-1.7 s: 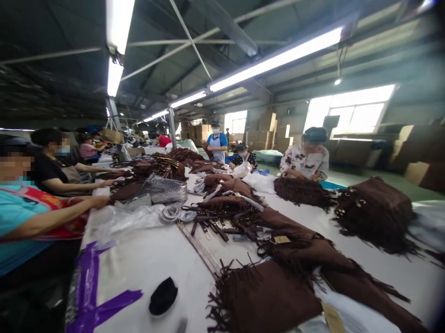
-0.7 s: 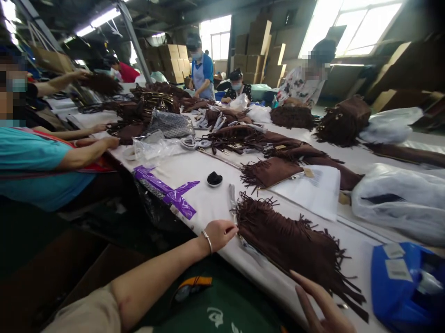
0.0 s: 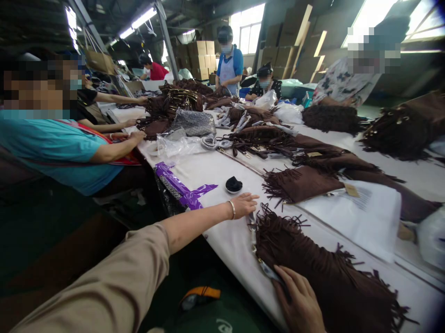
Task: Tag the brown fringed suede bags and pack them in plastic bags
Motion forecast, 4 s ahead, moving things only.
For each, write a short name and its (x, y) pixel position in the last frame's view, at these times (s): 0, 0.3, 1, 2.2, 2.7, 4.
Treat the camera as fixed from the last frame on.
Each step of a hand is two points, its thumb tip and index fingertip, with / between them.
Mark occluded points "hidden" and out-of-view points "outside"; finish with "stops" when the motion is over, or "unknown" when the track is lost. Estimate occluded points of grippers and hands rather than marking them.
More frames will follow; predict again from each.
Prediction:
brown fringed suede bag: (320, 276) (320, 277) (317, 266) (319, 269) (318, 264) (319, 270)
left hand: (249, 210)/(254, 213) (218, 240)/(222, 237) (258, 283)/(256, 296) (257, 241)/(266, 258) (274, 250)/(275, 244) (259, 223)/(265, 218)
right hand: (275, 286)/(277, 268) (271, 265)/(268, 256) (273, 276)/(269, 261) (288, 282)/(274, 259) (289, 293)/(275, 270) (281, 293)/(270, 271)

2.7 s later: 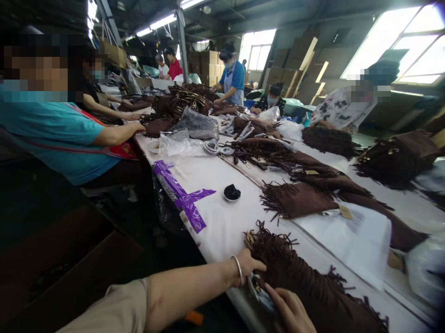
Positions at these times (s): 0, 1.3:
left hand: (269, 266)/(269, 259) (256, 235)/(263, 230)

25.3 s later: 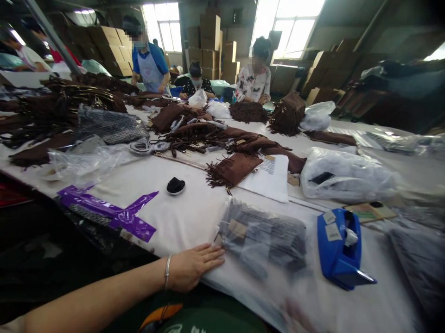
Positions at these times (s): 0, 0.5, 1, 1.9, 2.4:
left hand: (193, 280)/(227, 263) (206, 277)/(223, 265) (213, 233)/(208, 239) (247, 242)/(245, 243) (247, 242)/(245, 243)

